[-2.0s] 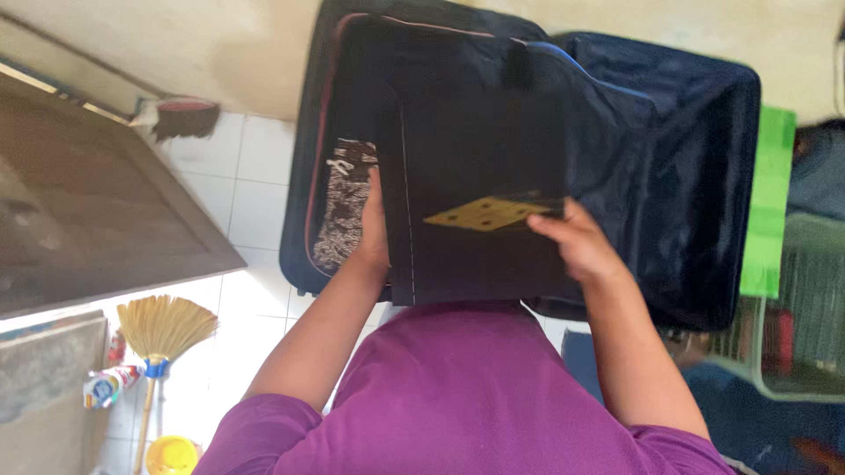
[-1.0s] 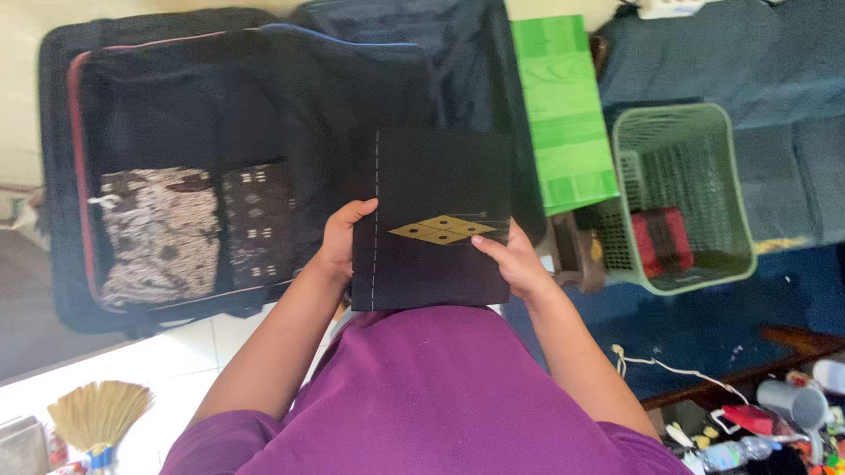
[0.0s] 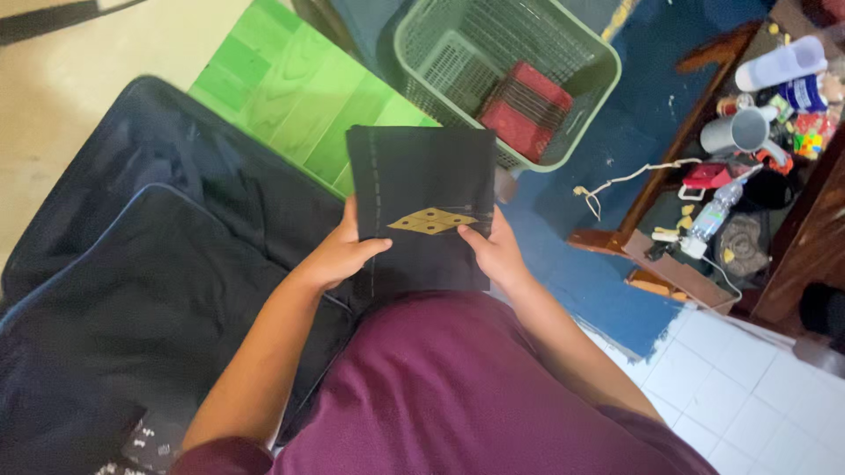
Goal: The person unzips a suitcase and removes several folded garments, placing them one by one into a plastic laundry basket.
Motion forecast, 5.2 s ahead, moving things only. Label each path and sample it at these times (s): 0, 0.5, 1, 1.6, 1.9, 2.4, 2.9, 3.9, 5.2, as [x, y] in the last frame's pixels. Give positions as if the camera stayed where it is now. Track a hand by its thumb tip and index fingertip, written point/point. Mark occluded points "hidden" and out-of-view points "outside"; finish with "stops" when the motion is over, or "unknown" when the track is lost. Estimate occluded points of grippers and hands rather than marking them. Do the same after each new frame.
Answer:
black folded cloth with gold diamond: [422, 211] [498, 134] [548, 106] [556, 108] [523, 92] stops
brown and white batik garment: outside outside outside outside outside outside outside outside [105, 387]
left hand: [388, 245]/[373, 188] [466, 149]/[465, 112] [517, 102]/[520, 81] [513, 129]/[506, 100] [516, 150]/[518, 131] [467, 182]/[473, 172] [330, 216]/[332, 198] [149, 405]/[118, 405] outside/[66, 466]
right hand: [460, 226]/[463, 206] [522, 155]/[529, 148] [555, 133]/[576, 129] [571, 131]/[573, 125] [549, 123]/[552, 117] [465, 145]/[463, 138] [338, 164]/[335, 159] [221, 336]/[206, 331] [35, 411]/[43, 426]

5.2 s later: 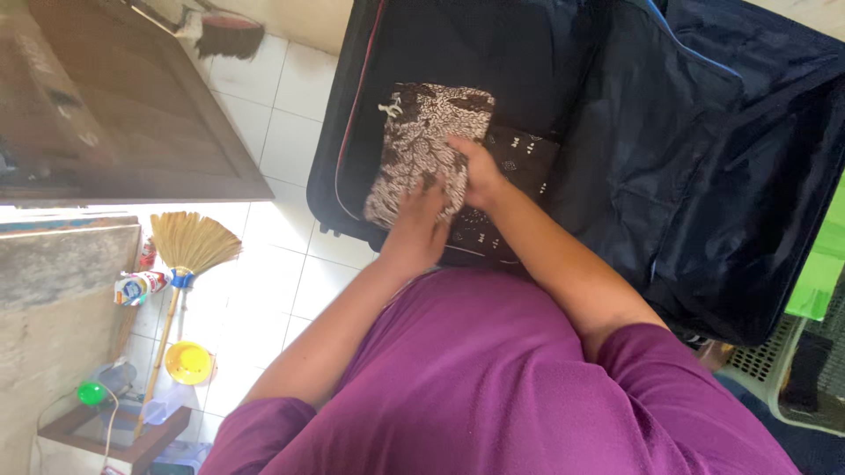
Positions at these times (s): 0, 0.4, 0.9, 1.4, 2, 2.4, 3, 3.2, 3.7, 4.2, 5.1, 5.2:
brown and white batik garment: [429, 156] [546, 186] [760, 279] outside outside outside [802, 337] outside outside outside hidden hidden
left hand: [446, 223]/[450, 196] [464, 191]/[459, 152] [717, 287]/[723, 230] outside outside outside [812, 349]/[807, 341] outside outside [844, 335]/outside [523, 261]/[499, 257] [518, 262]/[501, 260]
right hand: [451, 135]/[425, 141] [586, 177]/[550, 160] [825, 302]/[778, 267] outside outside [812, 371]/[820, 377] [744, 345]/[753, 357] [788, 343]/[788, 344] outside [830, 302]/outside [500, 176]/[497, 134] [501, 178]/[498, 136]

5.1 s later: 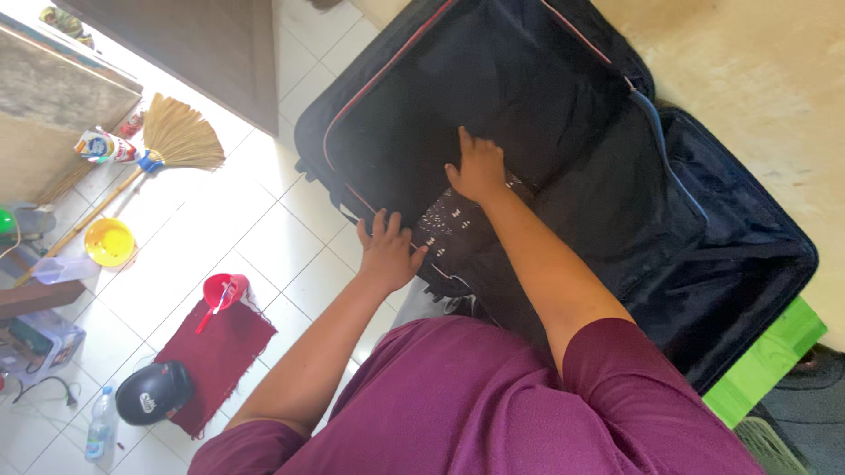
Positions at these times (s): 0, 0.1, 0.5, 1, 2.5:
plain black folded trousers: [399, 161] [399, 161] [397, 159] [421, 165] [577, 320]
left hand: [423, 250]/[405, 238] [418, 248]/[405, 241] [419, 251]/[406, 233] [394, 193]/[389, 153] [549, 249]/[561, 267]
right hand: [449, 167]/[465, 126] [449, 168]/[465, 127] [444, 145]/[449, 116] [447, 132]/[498, 118] [673, 356]/[642, 322]

